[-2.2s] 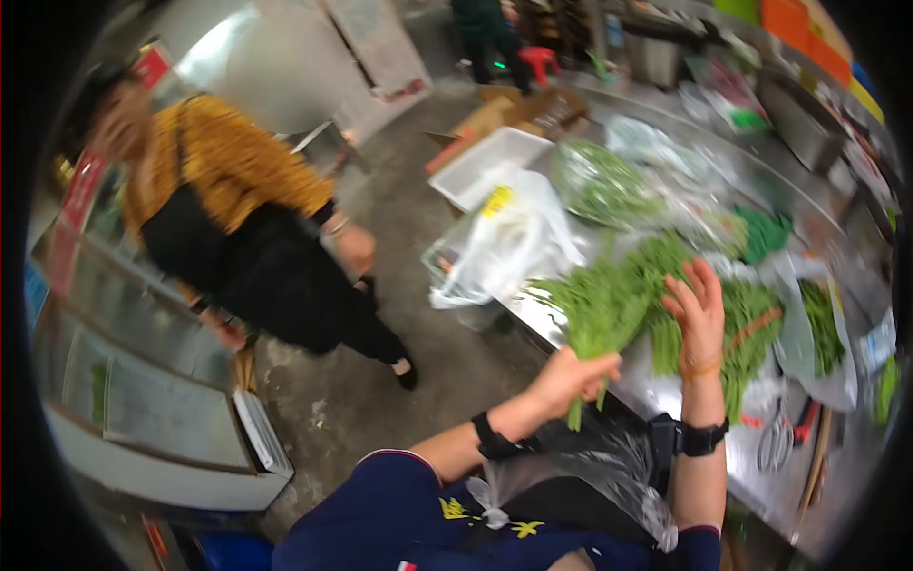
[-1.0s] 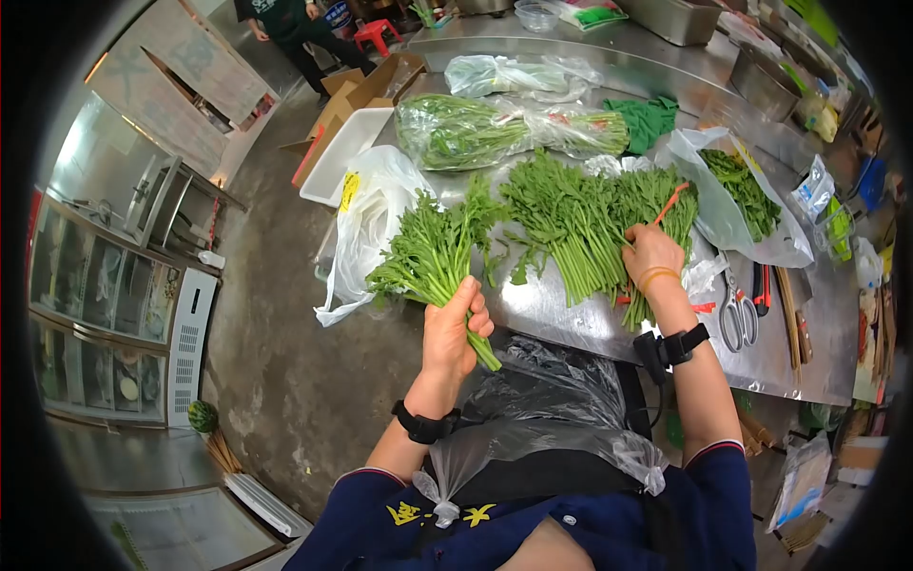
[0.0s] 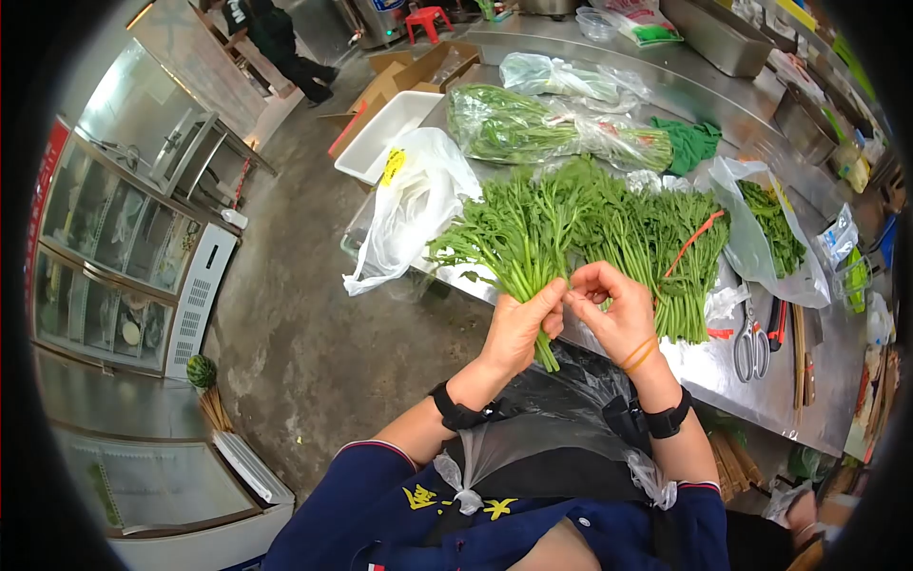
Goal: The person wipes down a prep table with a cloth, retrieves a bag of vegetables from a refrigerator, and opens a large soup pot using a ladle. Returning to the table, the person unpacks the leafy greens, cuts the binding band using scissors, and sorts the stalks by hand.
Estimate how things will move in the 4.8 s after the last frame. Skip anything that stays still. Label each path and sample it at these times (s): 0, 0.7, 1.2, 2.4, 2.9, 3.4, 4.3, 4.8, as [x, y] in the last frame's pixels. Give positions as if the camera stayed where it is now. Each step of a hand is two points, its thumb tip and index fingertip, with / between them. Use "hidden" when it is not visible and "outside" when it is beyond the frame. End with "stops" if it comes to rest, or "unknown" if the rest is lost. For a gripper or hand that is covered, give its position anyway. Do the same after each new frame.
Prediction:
bunch of leafy greens: [522, 254] [506, 253] [508, 257] [496, 250] [503, 254] [507, 250] [517, 258] [504, 257]
leafy green stalk: hidden hidden hidden hidden hidden [675, 158] [559, 223] [544, 239]
left hand: [556, 278]/[562, 288] [529, 267]/[538, 279] [537, 272]/[536, 286] [529, 273]/[537, 283] [537, 280]/[538, 286] [544, 274]/[540, 281] [556, 286]/[555, 281] [541, 272]/[548, 271]
right hand: [573, 293]/[578, 279] [656, 271]/[662, 263] [668, 264]/[667, 265] [641, 268]/[648, 267] [661, 233]/[661, 234] [664, 231]/[657, 217] [569, 304]/[571, 289] [579, 288]/[569, 275]

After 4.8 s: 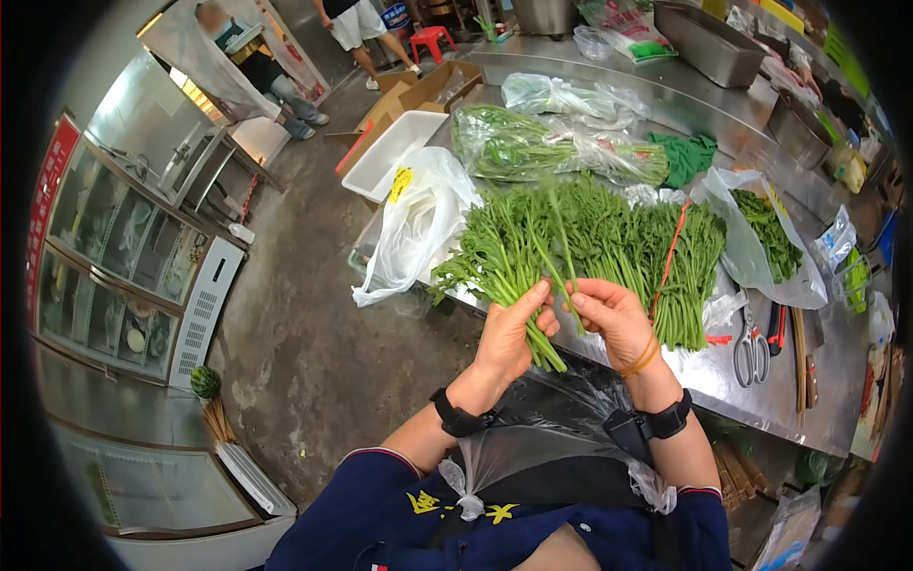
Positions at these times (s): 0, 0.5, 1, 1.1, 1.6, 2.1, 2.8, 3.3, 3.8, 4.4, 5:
bunch of leafy greens: [505, 267] [502, 269] [520, 262] [519, 262] [529, 267] [520, 272] [524, 271] [505, 269] [498, 264] [516, 263] [516, 267]
leafy green stalk: [542, 250] [607, 207] [552, 244] hidden hidden hidden hidden hidden hidden hidden hidden
leafy green stalk: [562, 236] [630, 188] [590, 220] [617, 236] [607, 240] [643, 232] [563, 252] hidden hidden hidden hidden
leafy green stalk: hidden hidden hidden hidden hidden hidden hidden hidden hidden [634, 227] [625, 208]
left hand: [540, 281]/[547, 280] [533, 278]/[538, 281] [554, 285]/[558, 287] [551, 284]/[556, 285] [565, 297]/[567, 296] [553, 296]/[554, 291] [552, 288]/[559, 295] [537, 291]/[538, 289] [530, 282]/[537, 277] [536, 281]/[543, 278] [536, 285]/[543, 283]
right hand: [576, 295]/[567, 283] [620, 258]/[618, 239] [569, 294]/[572, 278] [582, 284]/[582, 271] [569, 288]/[569, 287] [625, 253]/[616, 253] [561, 301]/[572, 287] [597, 286]/[607, 270] [647, 272]/[650, 267] [656, 261]/[657, 259] [652, 251]/[644, 251]

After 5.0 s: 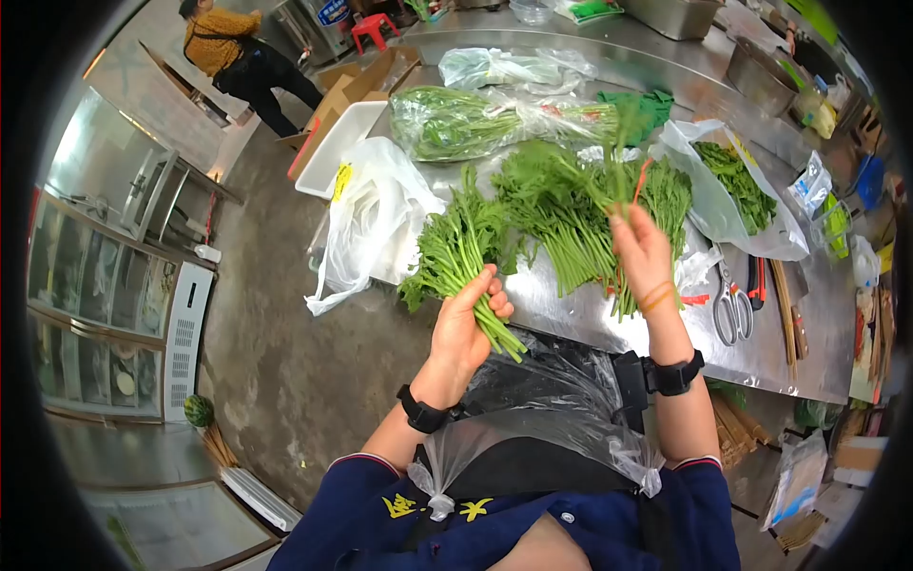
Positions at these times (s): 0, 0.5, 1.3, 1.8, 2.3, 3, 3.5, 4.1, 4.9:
leafy green stalk: [573, 174] [557, 172] [541, 200] [490, 221] [487, 229] hidden hidden hidden hidden
leafy green stalk: [621, 157] [634, 179] [587, 205] [587, 205] [587, 205] [616, 151] [603, 132] [496, 213] [485, 223]
right hand: [609, 218]/[600, 218] [583, 236]/[566, 235] [554, 251]/[551, 245] [519, 275]/[519, 268] [516, 281]/[514, 267] [645, 184]/[648, 176] [606, 205]/[605, 201] [530, 263]/[526, 255] [512, 282]/[517, 273]

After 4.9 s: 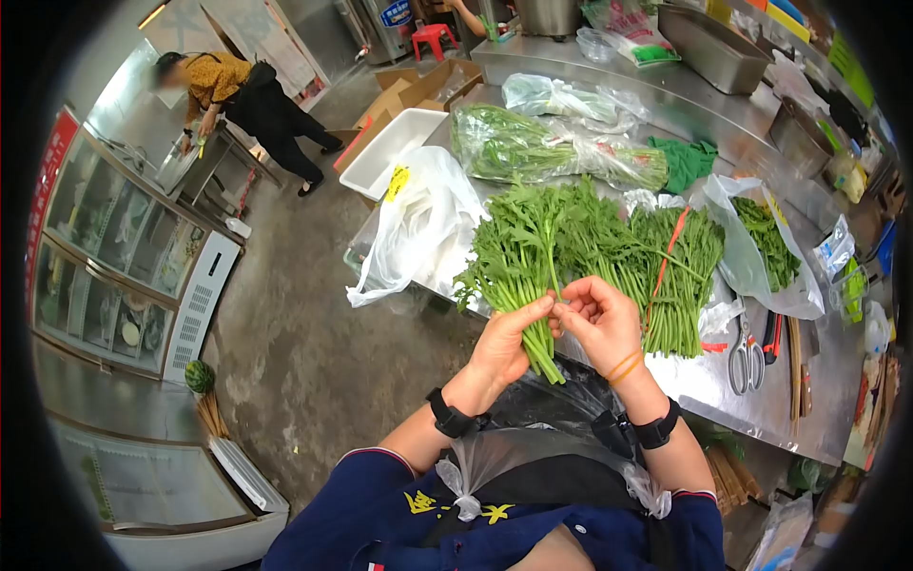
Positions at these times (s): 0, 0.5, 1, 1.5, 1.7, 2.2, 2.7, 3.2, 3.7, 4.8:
bunch of leafy greens: [516, 267] [518, 268] [519, 272] [525, 270] [519, 268] [502, 262] [499, 258] [489, 258] [497, 254] [502, 256]
leafy green stalk: [549, 246] [558, 261] [570, 259] [570, 257] [562, 258] hidden hidden hidden hidden hidden
leafy green stalk: hidden hidden hidden hidden hidden [661, 252] [611, 195] [544, 208] [521, 232] hidden
left hand: [542, 295]/[553, 292] [549, 305]/[556, 297] [546, 311]/[552, 306] [548, 306]/[554, 307] [539, 298]/[546, 300] [528, 295]/[537, 286] [526, 284]/[535, 277] stops
right hand: [559, 305]/[565, 297] [577, 273]/[573, 265] [576, 268]/[573, 264] [568, 261]/[574, 261] [566, 253]/[569, 257] [688, 265]/[693, 259] [628, 263]/[618, 246] [552, 298]/[552, 276] [543, 302]/[541, 284] [629, 263]/[629, 258]

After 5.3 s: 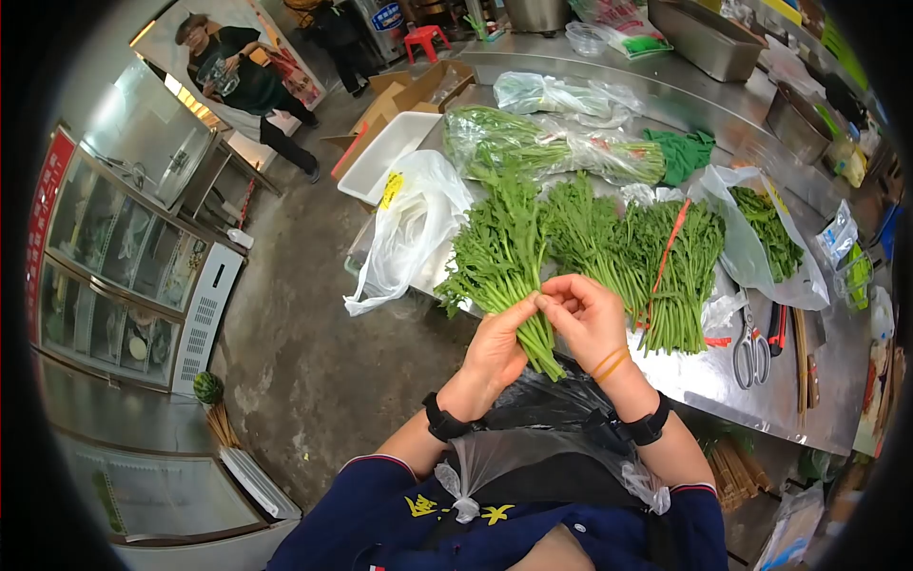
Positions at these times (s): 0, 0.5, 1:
bunch of leafy greens: [502, 260] [484, 259] [483, 259]
left hand: [530, 293]/[543, 286] [513, 288]/[521, 283] [503, 280]/[514, 276]
right hand: [544, 297]/[547, 289] [629, 271]/[629, 266] [627, 287]/[630, 284]

